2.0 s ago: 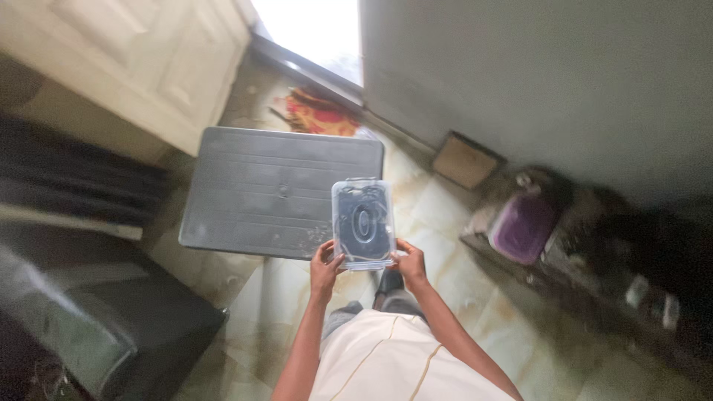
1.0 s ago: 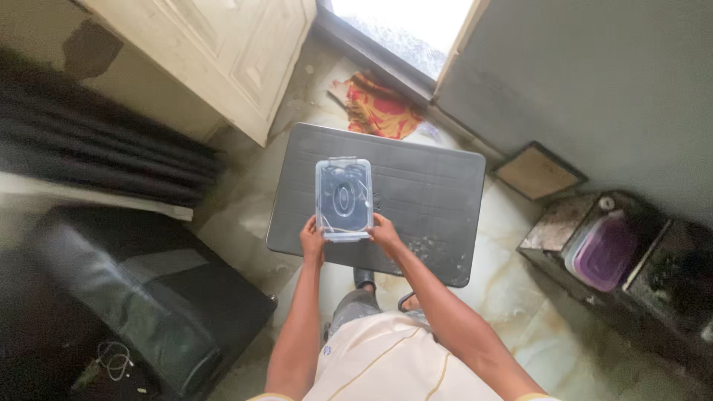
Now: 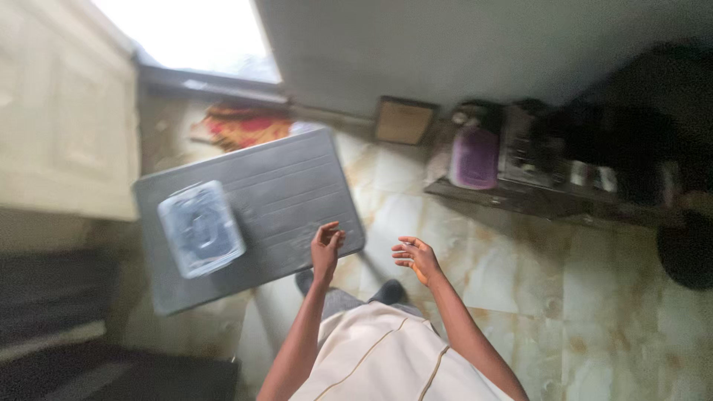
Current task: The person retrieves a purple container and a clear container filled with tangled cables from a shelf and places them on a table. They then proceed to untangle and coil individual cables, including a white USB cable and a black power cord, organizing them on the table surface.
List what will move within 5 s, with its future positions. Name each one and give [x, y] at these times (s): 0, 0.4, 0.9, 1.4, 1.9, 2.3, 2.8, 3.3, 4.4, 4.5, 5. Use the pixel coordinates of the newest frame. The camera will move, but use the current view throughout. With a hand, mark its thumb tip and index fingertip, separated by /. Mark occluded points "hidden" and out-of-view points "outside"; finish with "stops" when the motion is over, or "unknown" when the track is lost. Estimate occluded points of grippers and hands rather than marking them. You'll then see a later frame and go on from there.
clear container with side latches: [205, 231] [205, 231] [205, 231] [205, 231] [205, 231] [205, 231] [205, 231] [205, 231] [205, 231] [205, 231] [246, 202]
clear lid with oval handle: [202, 229] [202, 229] [202, 229] [202, 229] [202, 229] [202, 229] [202, 229] [202, 229] [202, 229] [202, 229] [240, 203]
purple plastic lid: [475, 157] [475, 157] [475, 157] [475, 157] [485, 157] [487, 160] [483, 177] [446, 212] [352, 207] [346, 202] [332, 187]
translucent white plastic tub: [472, 159] [472, 159] [472, 159] [472, 159] [483, 160] [485, 163] [481, 181] [445, 215] [353, 208] [348, 204] [332, 189]
left hand: [338, 232]/[338, 224] [409, 233]/[411, 226] [451, 218]/[448, 214] [471, 198]/[462, 191] [467, 185]/[443, 178] [468, 186]/[447, 181] [460, 211]/[443, 208] [430, 243]/[411, 242] [348, 224]/[333, 222] [340, 226]/[328, 221] [253, 235]/[245, 241]
right hand: [404, 245]/[400, 240] [457, 240]/[452, 237] [505, 224]/[499, 226] [518, 194]/[509, 200] [486, 189]/[485, 193] [485, 194]/[490, 201] [483, 214]/[489, 215] [456, 234]/[462, 228] [377, 203]/[376, 202] [377, 198]/[375, 195] [301, 216]/[299, 204]

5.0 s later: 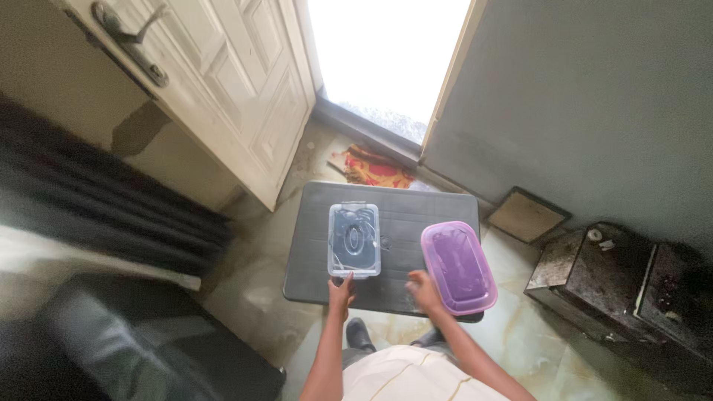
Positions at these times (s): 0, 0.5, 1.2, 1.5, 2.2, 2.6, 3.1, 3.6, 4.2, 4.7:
clear container with side latches: [354, 242] [366, 251] [368, 265] [369, 276] [366, 287] [364, 284] [341, 268] [343, 261] stops
clear lid with oval handle: [354, 239] [366, 248] [368, 262] [369, 273] [366, 287] [364, 284] [342, 267] [343, 260] stops
left hand: [353, 271]/[338, 273] [353, 278]/[344, 268] [342, 277]/[340, 274] [336, 269]/[336, 274] [321, 274]/[329, 276] [316, 262]/[325, 270] [305, 250]/[289, 243] [418, 298]/[419, 288] [435, 296]/[423, 285] [431, 287]/[427, 288]
right hand: [402, 279]/[405, 267] [390, 286]/[398, 268] [401, 266]/[415, 250] [405, 278]/[411, 277] [410, 281]/[407, 284] [409, 275]/[405, 282] [389, 270]/[396, 261] [469, 284]/[480, 279] [475, 291]/[489, 290] [485, 287]/[482, 290]

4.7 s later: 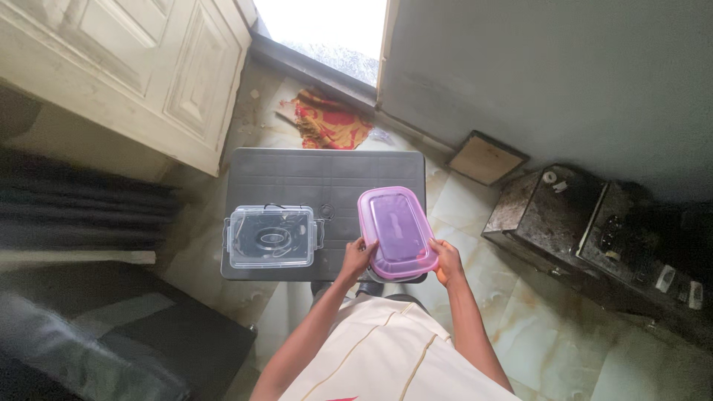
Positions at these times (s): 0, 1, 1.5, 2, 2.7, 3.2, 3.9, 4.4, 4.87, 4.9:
purple plastic lid: [398, 233] [368, 187] [325, 146] [303, 163] [297, 174] [285, 170] stops
translucent white plastic tub: [398, 237] [417, 224] stops
grey plastic table: [325, 214] [325, 214] [325, 214] [325, 214] [325, 214] [325, 214] [343, 194] [341, 189] [350, 190] [349, 187]
left hand: [376, 244]/[374, 244] [355, 181]/[361, 178] [273, 155]/[254, 143] [251, 167]/[250, 161] [244, 168]/[242, 161] [341, 214]/[346, 212] [329, 243]/[323, 253] [365, 232]/[350, 242] [365, 242]/[348, 244] [365, 242]/[348, 243]
right hand: [431, 240]/[428, 242] [412, 190]/[413, 184] [356, 154]/[353, 150] [328, 164]/[331, 157] [344, 178]/[344, 175] [428, 212]/[434, 206] [440, 182]/[445, 170] [361, 146]/[362, 125] stops

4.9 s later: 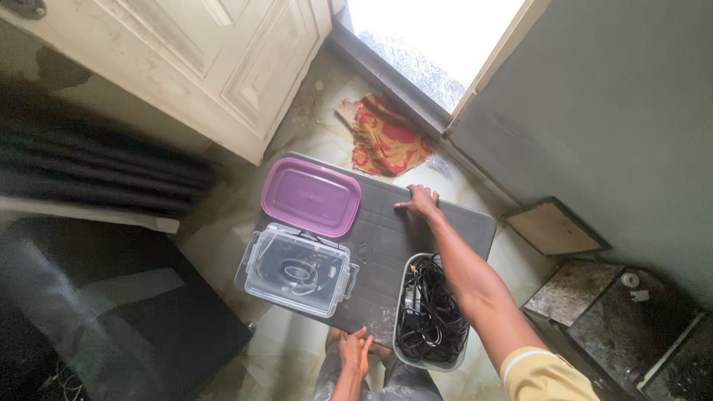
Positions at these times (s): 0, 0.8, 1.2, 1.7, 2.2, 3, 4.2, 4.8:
translucent white plastic tub: [432, 312] [432, 312] [432, 312] [432, 312] [429, 269] [447, 245] [466, 270] [474, 267]
grey plastic table: [367, 253] [391, 201] [396, 197] [396, 205] stops
tangled black cables with power adapter: [431, 311] [431, 311] [431, 311] [431, 311] [436, 272] [443, 246] [436, 237] [435, 228]
left hand: [364, 326]/[348, 315] [363, 272]/[351, 256] [370, 266]/[364, 261] [377, 269]/[377, 266] [406, 273]/[401, 256] [438, 268]/[426, 239] [413, 209]/[411, 205] [418, 227]/[403, 200]
right hand: [393, 207]/[407, 186] [433, 171]/[454, 159] [443, 172]/[463, 158] [488, 271]/[505, 266] [451, 298]/[447, 296] [442, 273]/[463, 277] [465, 268]/[485, 291] [475, 279]/[499, 297]

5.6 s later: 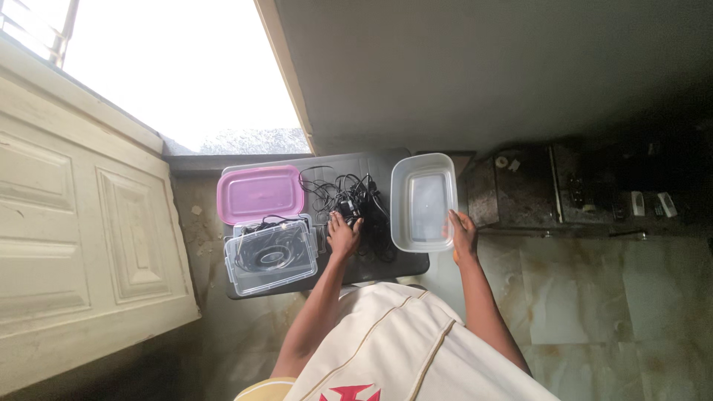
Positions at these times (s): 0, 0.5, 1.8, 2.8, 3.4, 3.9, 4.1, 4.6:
clear lid with oval handle: [272, 257] [272, 257] [272, 257] [258, 253] [251, 239] [221, 188] [228, 187] [244, 184]
translucent white plastic tub: [423, 203] [414, 201] [407, 225] [332, 230] [319, 245] [299, 249] [288, 249] [248, 253]
tangled black cables with power adapter: [356, 207] [353, 209] [312, 182] stops
left hand: [361, 219]/[334, 210] [352, 216]/[338, 206] [384, 260]/[377, 246] [308, 260]/[299, 243] [291, 259]/[291, 240] [272, 260]/[273, 242] [262, 260]/[265, 242] [225, 257]/[235, 238]
right hand: [451, 211]/[453, 211] [446, 208]/[436, 209] [439, 239]/[430, 231] [280, 227]/[275, 215] [276, 220]/[272, 211] [255, 191]/[256, 184] [258, 190]/[254, 189] [266, 203]/[266, 201]

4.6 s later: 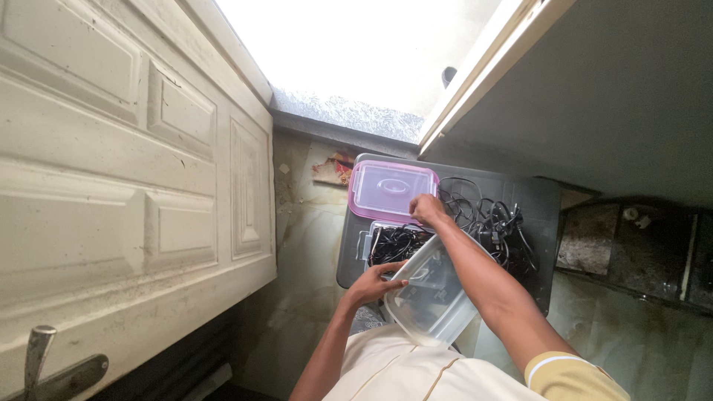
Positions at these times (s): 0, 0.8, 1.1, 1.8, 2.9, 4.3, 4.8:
clear container with side latches: [396, 247] [396, 247] [396, 247] [396, 247] [416, 259] [473, 268] [466, 273]
translucent white plastic tub: [437, 292] [407, 193] [403, 193] [399, 192] [410, 190] stops
tangled black and white cables: [396, 245] [396, 245] [396, 245] [396, 245] [417, 256] [489, 262] [487, 270]
left hand: [407, 285]/[407, 261] [359, 189]/[351, 180] [357, 198]/[354, 190] [353, 204]/[346, 191] [382, 263]/[386, 260] [452, 251]/[432, 225] [442, 254]/[454, 250]
right hand: [414, 217]/[412, 213] [450, 203]/[451, 192] [435, 202]/[440, 192] [450, 188]/[457, 183] [434, 297]/[446, 263] [503, 288]/[504, 280] [508, 277]/[508, 266]

